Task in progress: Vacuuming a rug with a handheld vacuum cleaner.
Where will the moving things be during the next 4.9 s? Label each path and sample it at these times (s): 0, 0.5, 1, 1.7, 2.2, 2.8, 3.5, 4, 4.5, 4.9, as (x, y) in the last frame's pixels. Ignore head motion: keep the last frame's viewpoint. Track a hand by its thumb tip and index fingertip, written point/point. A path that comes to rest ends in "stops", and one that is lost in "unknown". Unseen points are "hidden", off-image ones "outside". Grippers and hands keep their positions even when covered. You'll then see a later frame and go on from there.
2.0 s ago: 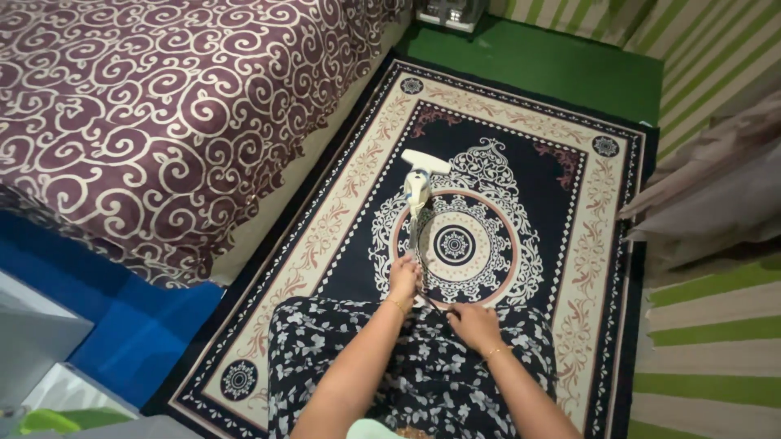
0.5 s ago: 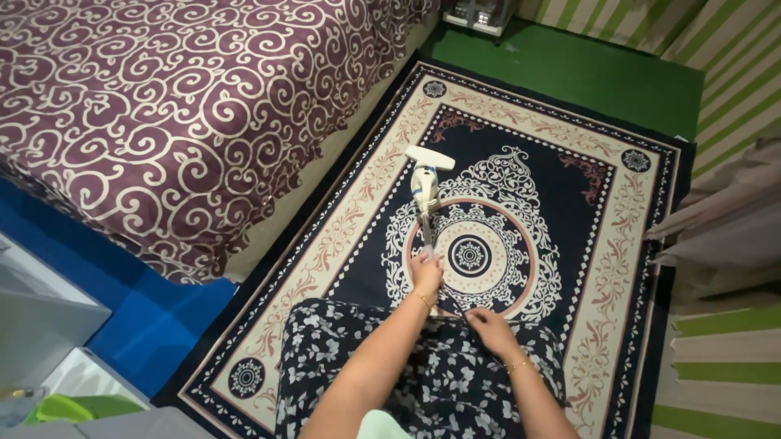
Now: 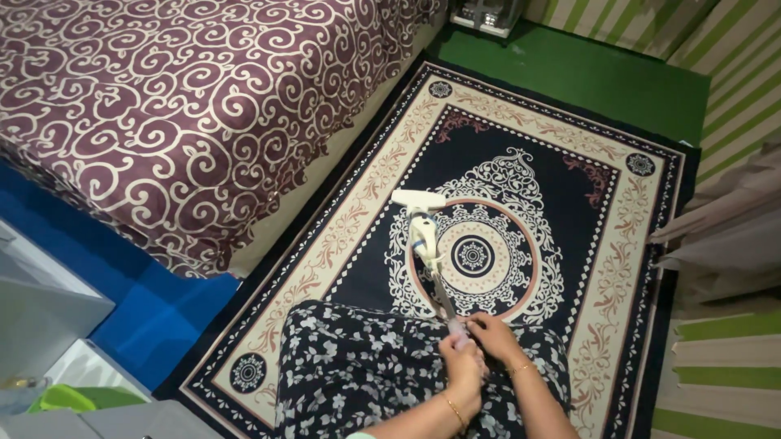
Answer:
white stick vacuum cleaner: (425, 239) (422, 205) (421, 200) (418, 216) (413, 190) (411, 232) (415, 191) (411, 241) (414, 212) (413, 199)
left hand: (469, 337)/(459, 332) (458, 279)/(457, 279) (435, 275)/(432, 273) (447, 291)/(441, 291) (424, 264)/(421, 256) (425, 326)/(421, 319) (423, 261)/(423, 262) (427, 337)/(424, 337) (429, 280)/(425, 277) (420, 272)/(419, 277)

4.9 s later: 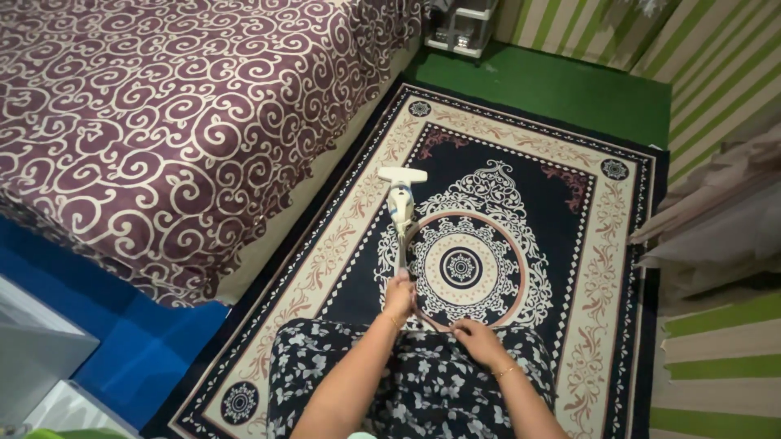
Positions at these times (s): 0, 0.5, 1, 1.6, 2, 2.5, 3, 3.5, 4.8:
white stick vacuum cleaner: (400, 209) (401, 253) (399, 219) (401, 235) (400, 256) (394, 251) (395, 203) (390, 231) (381, 228)
left hand: (411, 279)/(410, 284) (421, 338)/(416, 325) (414, 290)/(413, 285) (433, 288)/(435, 288) (427, 284)/(449, 299) (422, 302)/(429, 296) (362, 326)/(345, 309) (364, 326)/(355, 323) (365, 327)/(358, 323)
right hand: (454, 332)/(452, 329) (450, 332)/(449, 328) (453, 332)/(452, 329) (452, 330)/(449, 326) (434, 317)/(431, 297) (422, 301)/(426, 293) (432, 250)/(433, 250) (442, 270)/(442, 256) (425, 259)/(427, 253)

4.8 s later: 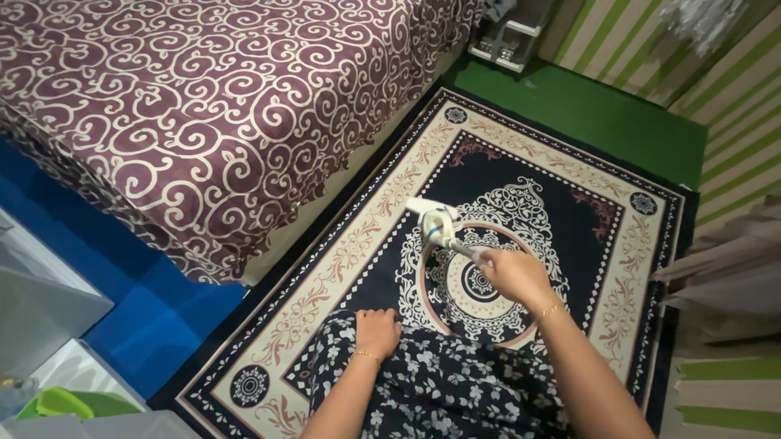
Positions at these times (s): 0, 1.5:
white stick vacuum cleaner: (439, 230) (423, 231)
right hand: (481, 267)/(481, 260) (487, 275)/(494, 271)

